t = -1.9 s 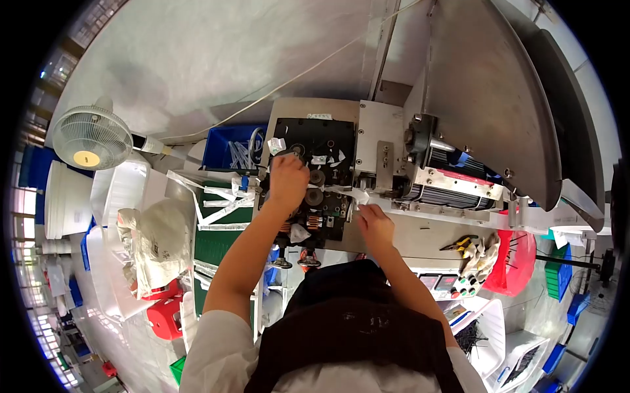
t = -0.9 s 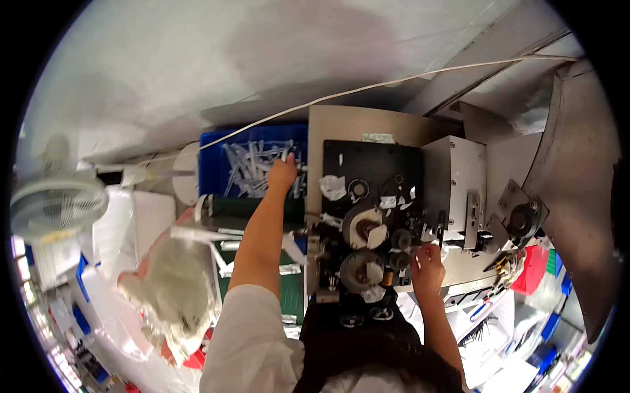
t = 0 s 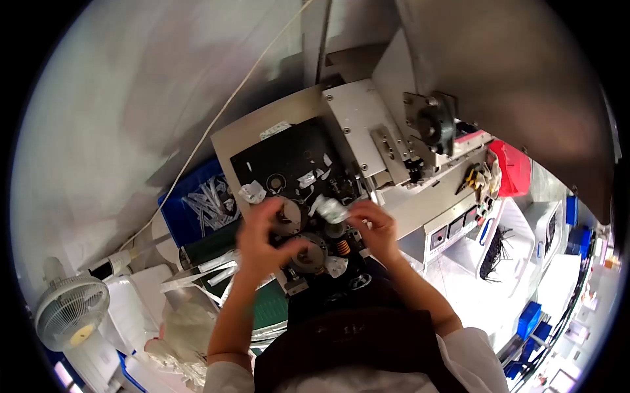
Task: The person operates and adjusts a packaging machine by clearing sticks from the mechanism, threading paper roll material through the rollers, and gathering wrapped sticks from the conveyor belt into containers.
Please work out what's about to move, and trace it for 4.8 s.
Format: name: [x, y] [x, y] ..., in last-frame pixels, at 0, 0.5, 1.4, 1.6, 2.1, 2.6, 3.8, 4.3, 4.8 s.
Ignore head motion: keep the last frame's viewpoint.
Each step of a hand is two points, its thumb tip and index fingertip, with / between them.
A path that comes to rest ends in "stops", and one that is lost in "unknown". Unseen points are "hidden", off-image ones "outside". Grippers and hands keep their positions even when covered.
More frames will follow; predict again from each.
long white paper strip: [332, 209] [370, 225] [362, 223] [352, 233] [354, 247] [310, 239] [314, 226] [312, 221] [310, 218]
left hand: [302, 230]/[285, 207] [367, 241]/[371, 239] [360, 265]/[367, 261] [340, 290]/[339, 289] [347, 310]/[339, 310] [271, 284]/[263, 284] [251, 274]/[249, 273] unknown
right hand: [351, 222]/[352, 217] [372, 235]/[381, 220] [377, 214]/[378, 204] [375, 221]/[374, 209] [374, 221]/[371, 212] [373, 210]/[366, 203] [381, 195]/[377, 196] unknown

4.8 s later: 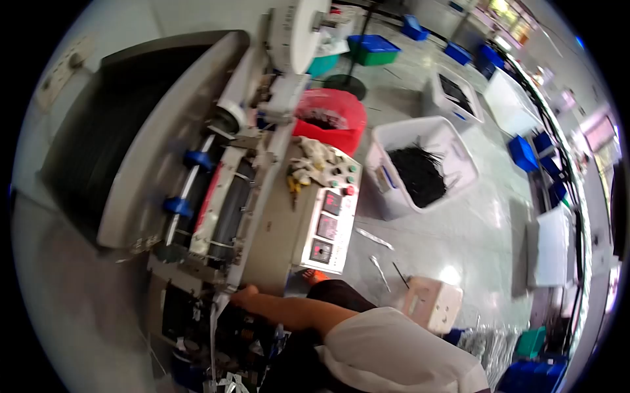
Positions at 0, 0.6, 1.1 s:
large white paper roll: [298, 29] [298, 8] outside
right hand: [231, 300]/[240, 293] [334, 5]/[312, 2] [275, 19]/[299, 19]

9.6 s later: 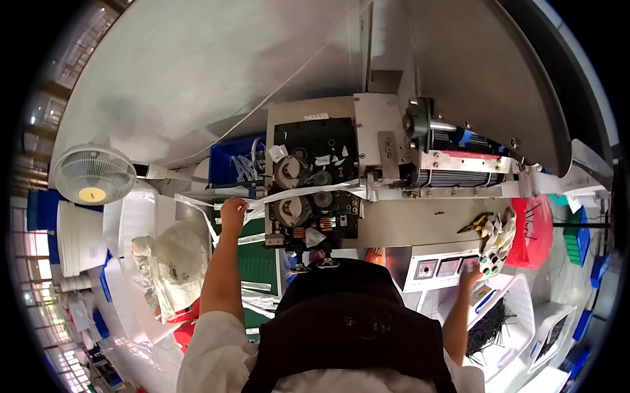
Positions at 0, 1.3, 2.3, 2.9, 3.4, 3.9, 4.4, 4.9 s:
long white paper strip: [300, 192] [164, 240] hidden hidden hidden hidden hidden hidden
tangled bunch of white paper wrappers: hidden [238, 231] [230, 279] [182, 264] [181, 253] [181, 244] [211, 208] [152, 288]
left hand: [247, 206]/[244, 204] [147, 266]/[143, 262] [250, 284]/[246, 281] [204, 284]/[200, 284] [199, 262]/[198, 261] [192, 247]/[195, 242] [221, 202]/[221, 208] [159, 278]/[159, 277]
right hand: [460, 266]/[473, 261] [393, 278]/[397, 270] [351, 288]/[352, 281] [328, 293]/[331, 287] [320, 292]/[324, 285] [317, 289]/[320, 283] [340, 302]/[346, 297] [327, 292]/[329, 286]

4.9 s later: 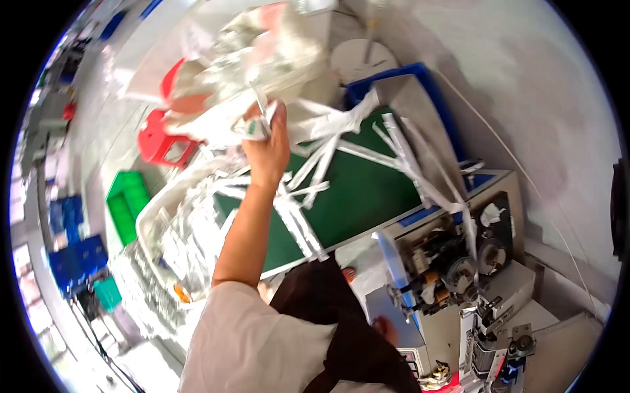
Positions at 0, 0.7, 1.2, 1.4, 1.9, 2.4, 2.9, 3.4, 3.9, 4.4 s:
tangled bunch of white paper wrappers: [266, 123] [300, 349] [192, 219] [198, 207] [116, 234] [225, 298] [328, 372] [342, 360] [133, 56] [249, 75]
thin black stick: hidden hidden hidden hidden hidden hidden [332, 344] [370, 353] [401, 359] hidden
left hand: [284, 114]/[283, 111] [310, 328]/[308, 321] [202, 215]/[198, 227] [206, 201]/[201, 208] [106, 224]/[114, 216] [210, 271]/[231, 273] [327, 376]/[330, 374] [327, 370]/[339, 365] [138, 38]/[127, 40] [296, 105]/[288, 95]
right hand: [376, 324]/[379, 318] [314, 353]/[314, 332] [329, 315]/[332, 307] [309, 308]/[312, 300] [282, 295]/[284, 281] [280, 368]/[278, 366] [340, 389]/[346, 372] [380, 382]/[373, 373] [445, 363]/[439, 355] [313, 221]/[351, 201]

